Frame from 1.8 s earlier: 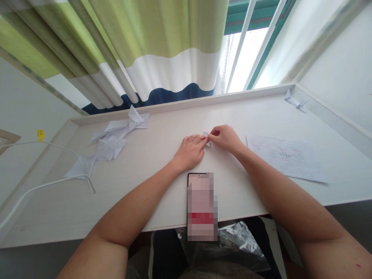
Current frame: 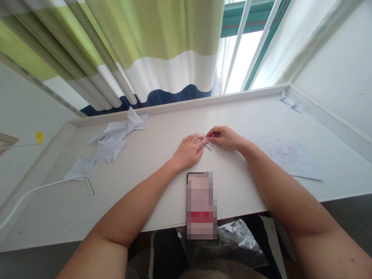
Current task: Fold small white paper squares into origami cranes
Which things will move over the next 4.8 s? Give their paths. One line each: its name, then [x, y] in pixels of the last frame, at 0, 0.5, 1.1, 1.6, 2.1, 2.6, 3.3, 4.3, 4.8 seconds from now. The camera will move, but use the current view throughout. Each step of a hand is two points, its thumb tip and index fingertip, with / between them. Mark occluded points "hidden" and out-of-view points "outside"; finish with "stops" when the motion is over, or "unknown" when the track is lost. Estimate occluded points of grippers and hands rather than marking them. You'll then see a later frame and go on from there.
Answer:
left hand: [200, 148]/[207, 142] [202, 150]/[209, 146] [207, 152]/[208, 152] [206, 154]/[208, 155] [207, 155]/[209, 158] [204, 152]/[209, 155] [203, 148]/[203, 148] [199, 144]/[199, 147] [196, 140]/[195, 142]

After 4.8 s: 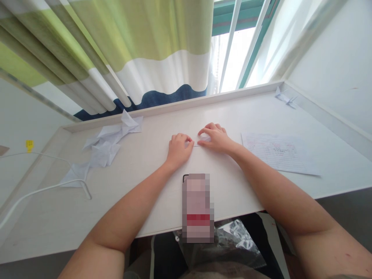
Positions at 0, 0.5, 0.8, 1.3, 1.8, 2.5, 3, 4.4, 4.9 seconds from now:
left hand: [191, 141]/[191, 143] [193, 144]/[192, 146] [194, 145]/[197, 142] [196, 148]/[198, 145] [191, 140]/[191, 144] [196, 142]/[193, 138] [194, 143]/[195, 141] stops
right hand: [198, 142]/[198, 138] [200, 139]/[200, 135] [206, 133]/[203, 130] [205, 133]/[200, 133] [199, 141]/[193, 134] [196, 137]/[196, 130] [197, 138]/[197, 134] [202, 145]/[200, 148] [203, 140]/[198, 142]

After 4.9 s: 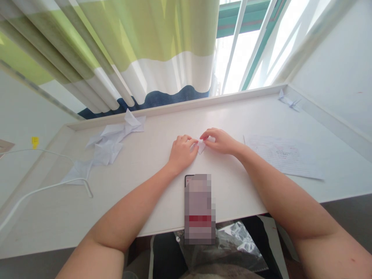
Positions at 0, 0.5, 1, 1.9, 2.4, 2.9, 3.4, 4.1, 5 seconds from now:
right hand: [206, 141]/[200, 143] [202, 145]/[197, 143] [204, 145]/[198, 143] [204, 147]/[198, 150] [204, 146]/[200, 144] [203, 149]/[197, 144] [200, 148]/[197, 146] [204, 148]/[203, 151] [204, 144]/[203, 147]

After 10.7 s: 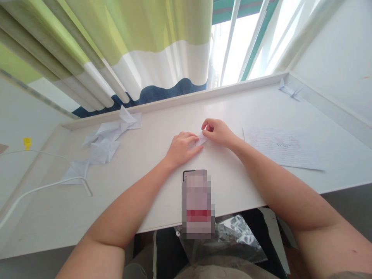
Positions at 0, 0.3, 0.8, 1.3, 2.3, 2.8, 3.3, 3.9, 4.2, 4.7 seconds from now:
left hand: [200, 147]/[200, 142] [197, 144]/[199, 145] [195, 144]/[198, 145] [191, 143]/[198, 142] [196, 145]/[203, 141] [198, 146]/[203, 141] [200, 148]/[205, 144] [200, 149]/[205, 140] [200, 149]/[204, 141] [202, 151]/[210, 145]
right hand: [206, 134]/[202, 132] [209, 136]/[202, 139] [201, 138]/[201, 139] [201, 139]/[201, 140] [202, 134]/[201, 135] [200, 133]/[202, 134] [204, 129]/[205, 130] [201, 132]/[201, 128] [205, 126]/[203, 129] [204, 130]/[202, 132]

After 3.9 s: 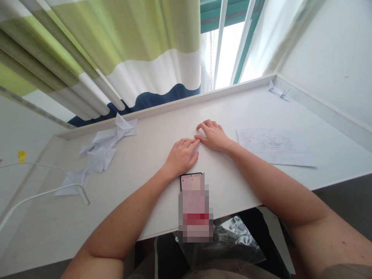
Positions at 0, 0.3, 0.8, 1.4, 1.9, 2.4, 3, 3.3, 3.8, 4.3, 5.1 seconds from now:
small folded white paper: [199, 139] [199, 139] [201, 138] [199, 137] [200, 138] [199, 139] [194, 139] [192, 139] [192, 140] [192, 141] [188, 140]
left hand: [196, 152]/[201, 143] [196, 152]/[199, 144] [198, 154]/[205, 147] [199, 154]/[201, 142] [199, 154]/[202, 143] [199, 154]/[199, 139] [191, 148]/[195, 138] [187, 143]/[194, 140] [190, 148]/[194, 140] [189, 144]/[193, 140] [185, 142]/[187, 136]
right hand: [196, 136]/[196, 131] [200, 130]/[198, 132] [199, 133]/[197, 135] [196, 132]/[196, 131] [196, 133]/[196, 127] [197, 132]/[196, 129] [194, 141]/[192, 142] [192, 143]/[191, 145] [192, 142]/[191, 145] [191, 142]/[190, 145] [188, 140]/[186, 137]

